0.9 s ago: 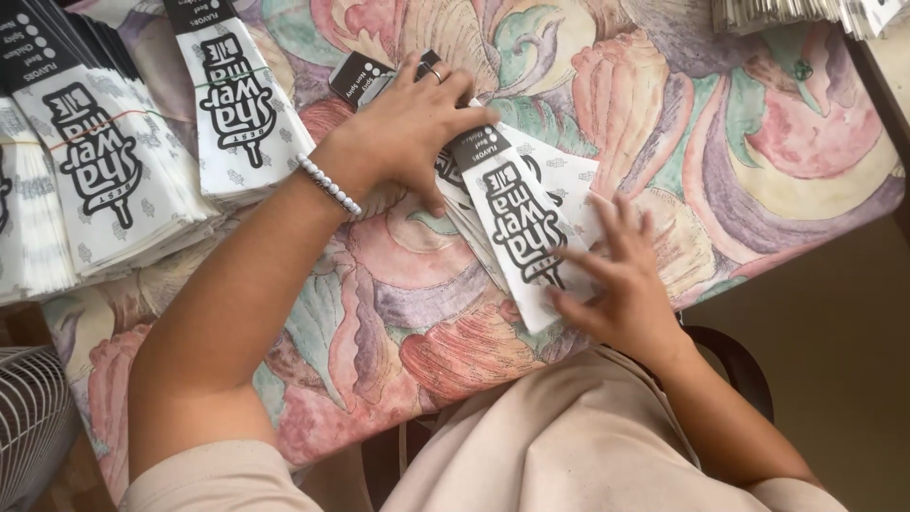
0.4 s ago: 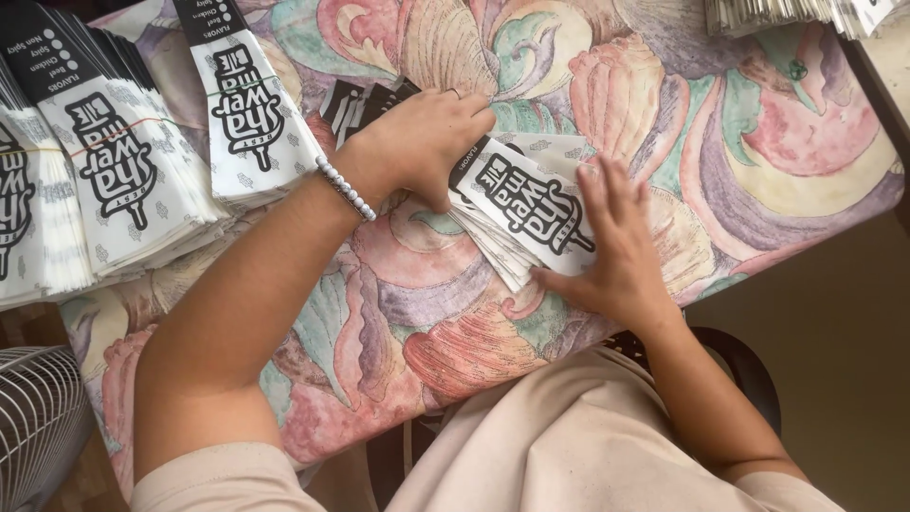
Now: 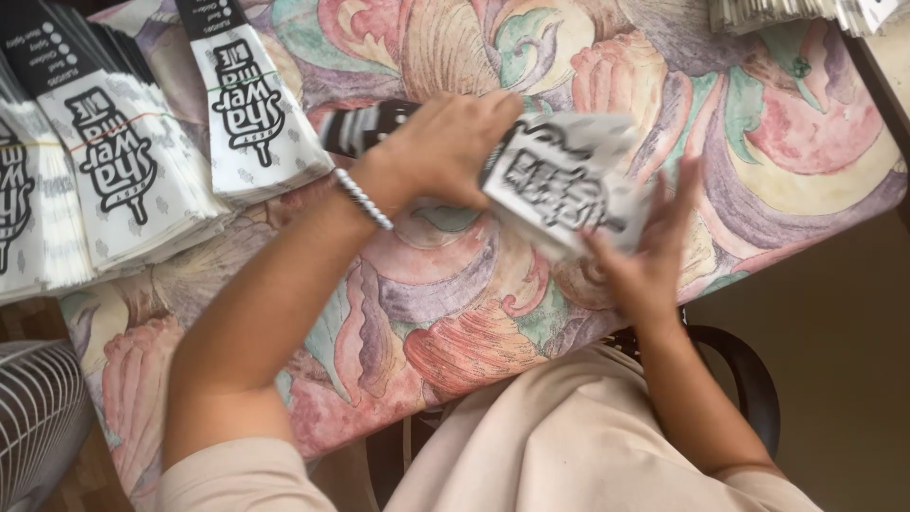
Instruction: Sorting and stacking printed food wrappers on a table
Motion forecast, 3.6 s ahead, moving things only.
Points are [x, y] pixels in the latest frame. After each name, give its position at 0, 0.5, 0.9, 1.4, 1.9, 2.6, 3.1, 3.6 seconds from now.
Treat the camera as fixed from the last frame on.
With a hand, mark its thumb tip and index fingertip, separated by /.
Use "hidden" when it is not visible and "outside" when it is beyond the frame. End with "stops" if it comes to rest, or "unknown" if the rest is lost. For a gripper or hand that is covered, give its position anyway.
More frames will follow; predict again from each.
fanned stack of printed shawarma wrappers: [505, 164] [528, 170] [526, 168] [523, 170] [507, 132] [499, 82] [507, 75] [498, 92]
left hand: [516, 220]/[504, 142] [509, 219]/[537, 99] [518, 208]/[558, 106] [509, 222]/[517, 146] [503, 189]/[513, 91] [513, 149]/outside [509, 135]/[515, 18] [498, 189]/[474, 116]
right hand: [575, 248]/[679, 164] [643, 160]/[713, 67] [601, 166]/[694, 83] [576, 244]/[673, 135] [593, 221]/[672, 111] [866, 58]/[871, 49] outside unknown

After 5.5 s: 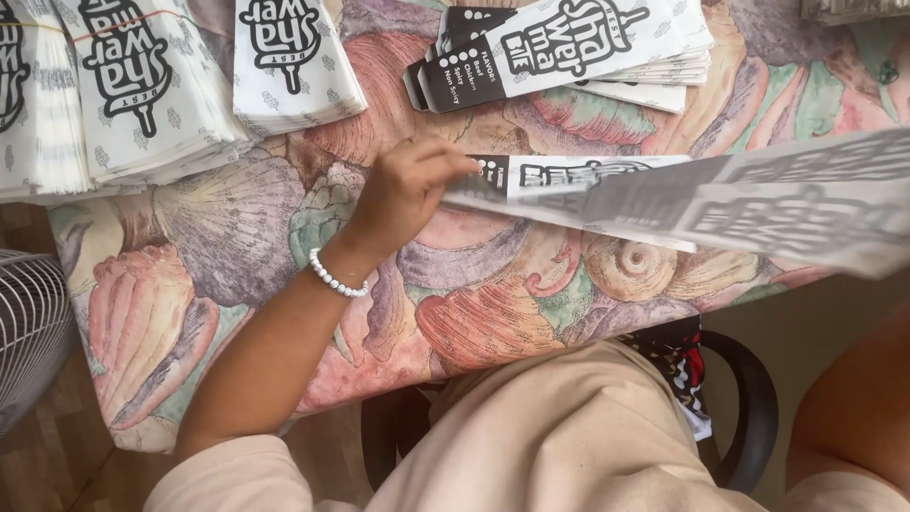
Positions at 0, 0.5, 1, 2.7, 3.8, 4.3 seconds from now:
loose bunch of printed wrapper sheets: hidden [661, 213] hidden [906, 82] [601, 196] [623, 211]
flat black-and-white shawarma wrapper: [562, 178] [577, 177] [579, 188] [592, 148] stops
left hand: [463, 169]/[475, 169] [502, 216]/[503, 153] [488, 193]/[488, 177] [496, 194]/[511, 150] [491, 177]/[494, 158] [497, 187]/[489, 171]

